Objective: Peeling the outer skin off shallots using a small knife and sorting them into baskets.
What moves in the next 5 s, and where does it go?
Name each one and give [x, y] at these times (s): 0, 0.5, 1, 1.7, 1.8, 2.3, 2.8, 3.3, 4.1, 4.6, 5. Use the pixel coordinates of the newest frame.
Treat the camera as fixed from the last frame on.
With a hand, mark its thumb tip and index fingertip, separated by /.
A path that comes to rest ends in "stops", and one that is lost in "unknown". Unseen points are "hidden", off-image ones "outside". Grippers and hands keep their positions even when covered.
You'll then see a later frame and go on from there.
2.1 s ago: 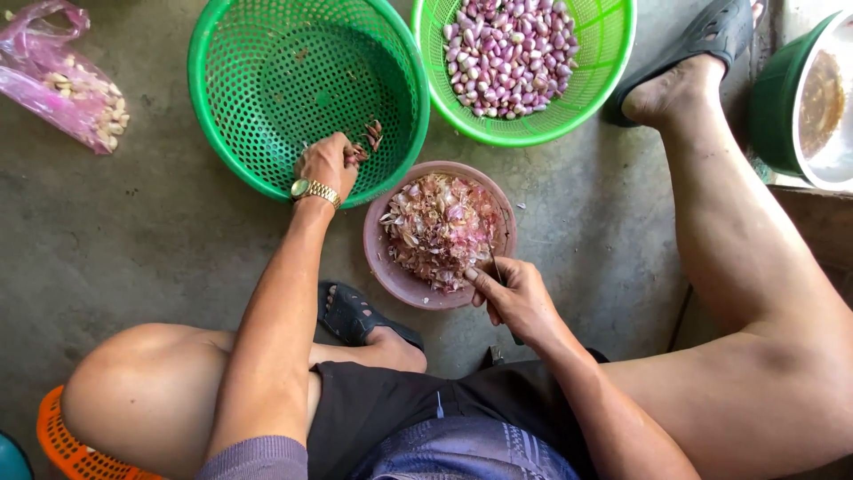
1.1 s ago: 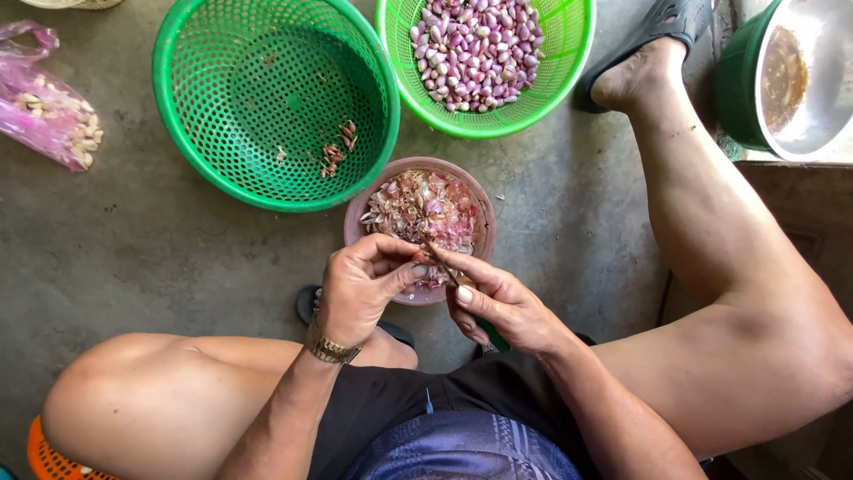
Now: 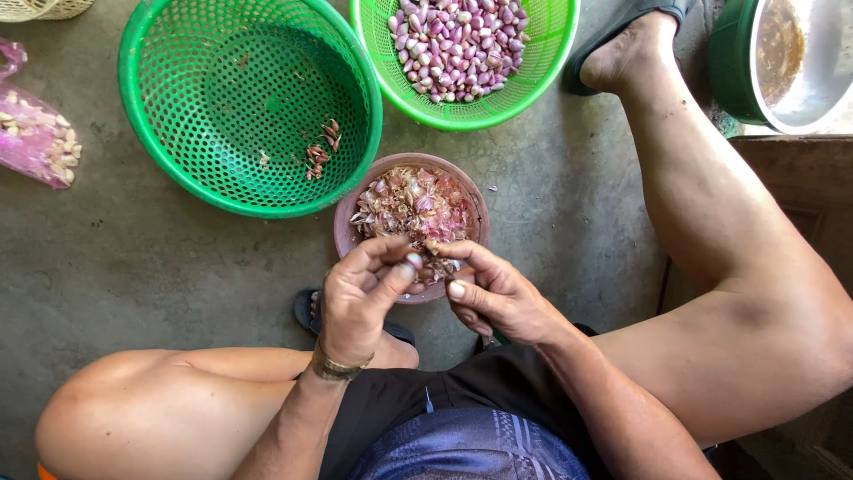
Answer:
small purple shallot: [413, 261] [405, 263] [434, 273] [419, 268] [417, 264] [415, 265] [418, 267] [411, 265] stops
left hand: [409, 267]/[407, 241] [414, 269]/[399, 260] [437, 288]/[429, 278] [419, 275]/[411, 262] [414, 268]/[410, 256] [414, 271]/[408, 259] [420, 276]/[411, 254] [406, 270]/[403, 254] [417, 273]/[405, 257] [415, 270]/[402, 256] [409, 268]/[406, 252]
right hand: [455, 286]/[433, 250] [450, 307]/[424, 260] [449, 288]/[427, 251] [454, 294]/[428, 252] [458, 288]/[434, 242] [454, 298]/[428, 254] [454, 307]/[423, 252] [456, 291]/[434, 243] [450, 293]/[425, 248] [449, 308]/[422, 255] [453, 287]/[431, 243]

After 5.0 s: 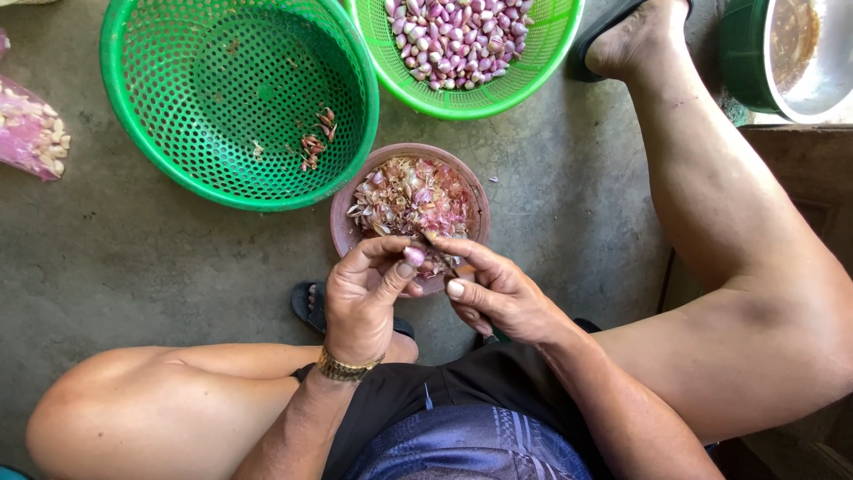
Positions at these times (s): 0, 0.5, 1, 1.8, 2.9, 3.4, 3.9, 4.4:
small green-handled knife: [457, 280] [468, 265] [461, 278] [474, 255] [452, 272] [442, 289] [446, 284] [457, 278]
small purple shallot: hidden hidden hidden hidden [383, 191] [409, 256] [415, 263] [406, 249]
left hand: [410, 264]/[406, 248] [396, 255]/[402, 232] [407, 255]/[404, 237] [316, 139]/[320, 134] [376, 186]/[375, 175] [415, 267]/[408, 252] [427, 271]/[413, 264] [391, 246]/[406, 231]
right hand: [454, 284]/[431, 239] [462, 263]/[446, 215] [458, 276]/[434, 230] [442, 274]/[438, 245] [452, 267]/[426, 225] [445, 307]/[421, 252] [450, 296]/[425, 255] [459, 286]/[434, 245]

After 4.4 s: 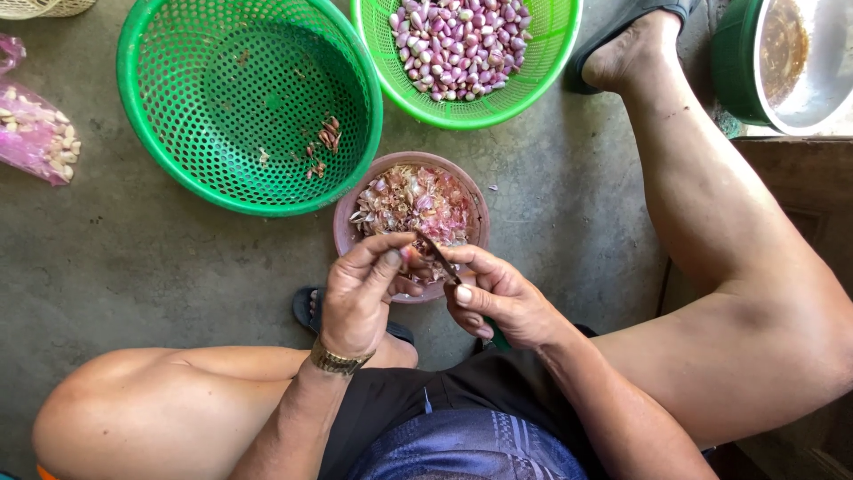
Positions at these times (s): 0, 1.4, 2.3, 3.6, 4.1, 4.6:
left hand: [392, 251]/[407, 237] [415, 266]/[409, 255] [409, 259]/[405, 249] [407, 187]/[415, 188] [319, 169]/[319, 157] [313, 145]/[310, 147]
right hand: [459, 291]/[434, 251] [451, 310]/[423, 257] [451, 292]/[432, 245] [449, 262]/[437, 230] [438, 272]/[432, 233] [430, 276]/[429, 223]

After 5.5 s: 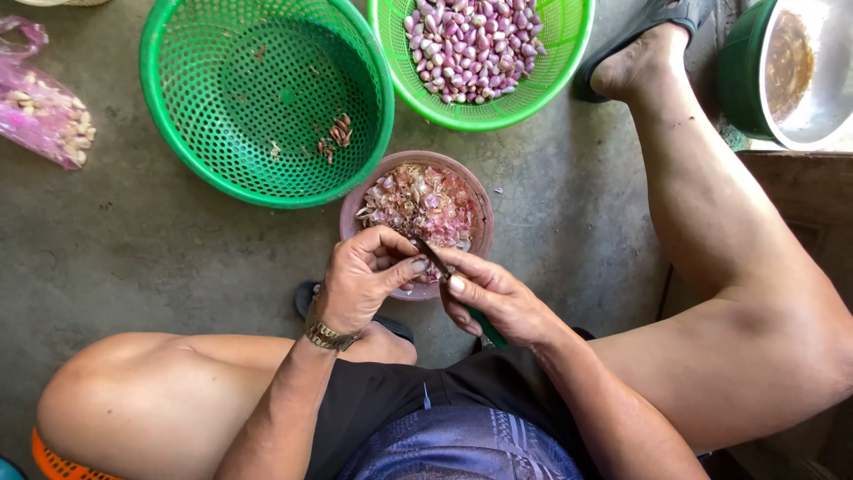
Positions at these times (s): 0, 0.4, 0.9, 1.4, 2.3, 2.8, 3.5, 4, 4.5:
small green-handled knife: [454, 285] [451, 286] [452, 293] [461, 288] [455, 282] [467, 270] [475, 259] [472, 266] [466, 266]
small purple shallot: [420, 259] [416, 259] [413, 261] [424, 262] [420, 249] [419, 248] [441, 258] hidden hidden
left hand: [419, 265]/[412, 253] [419, 265]/[409, 251] [419, 270]/[403, 261] [424, 268]/[410, 261] [426, 255]/[415, 245] [410, 242]/[411, 239] [428, 248]/[441, 248] [396, 126]/[430, 130] [337, 136]/[330, 128]
right hand: [457, 281]/[428, 247] [454, 304]/[431, 250] [453, 310]/[427, 254] [460, 292]/[434, 252] [453, 297]/[435, 239] [461, 264]/[449, 214] [453, 272]/[465, 208] [469, 243]/[462, 206] [439, 270]/[437, 234]

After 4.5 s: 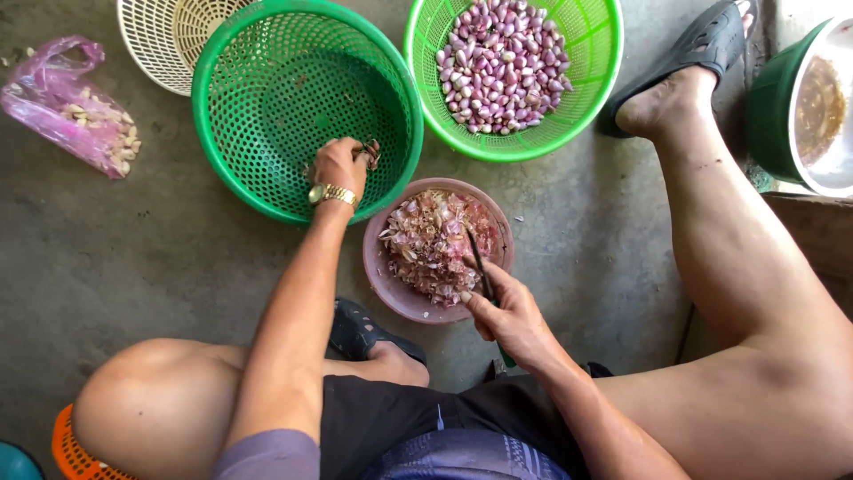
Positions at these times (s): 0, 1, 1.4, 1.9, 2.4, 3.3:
small green-handled knife: [489, 293] [485, 304] [488, 329] [473, 311] [489, 311] [495, 299]
small purple shallot: hidden [357, 154] [431, 259] [443, 279] [453, 278] [466, 289]
left hand: [365, 157]/[359, 149] [354, 146]/[355, 138] [423, 254]/[426, 243] [445, 284]/[442, 274] [450, 285]/[447, 268] [467, 293]/[461, 281]
right hand: [463, 296]/[461, 261] [465, 300]/[452, 261] [480, 314]/[461, 261] [473, 328]/[456, 277] [481, 303]/[463, 265] [489, 295]/[476, 253]

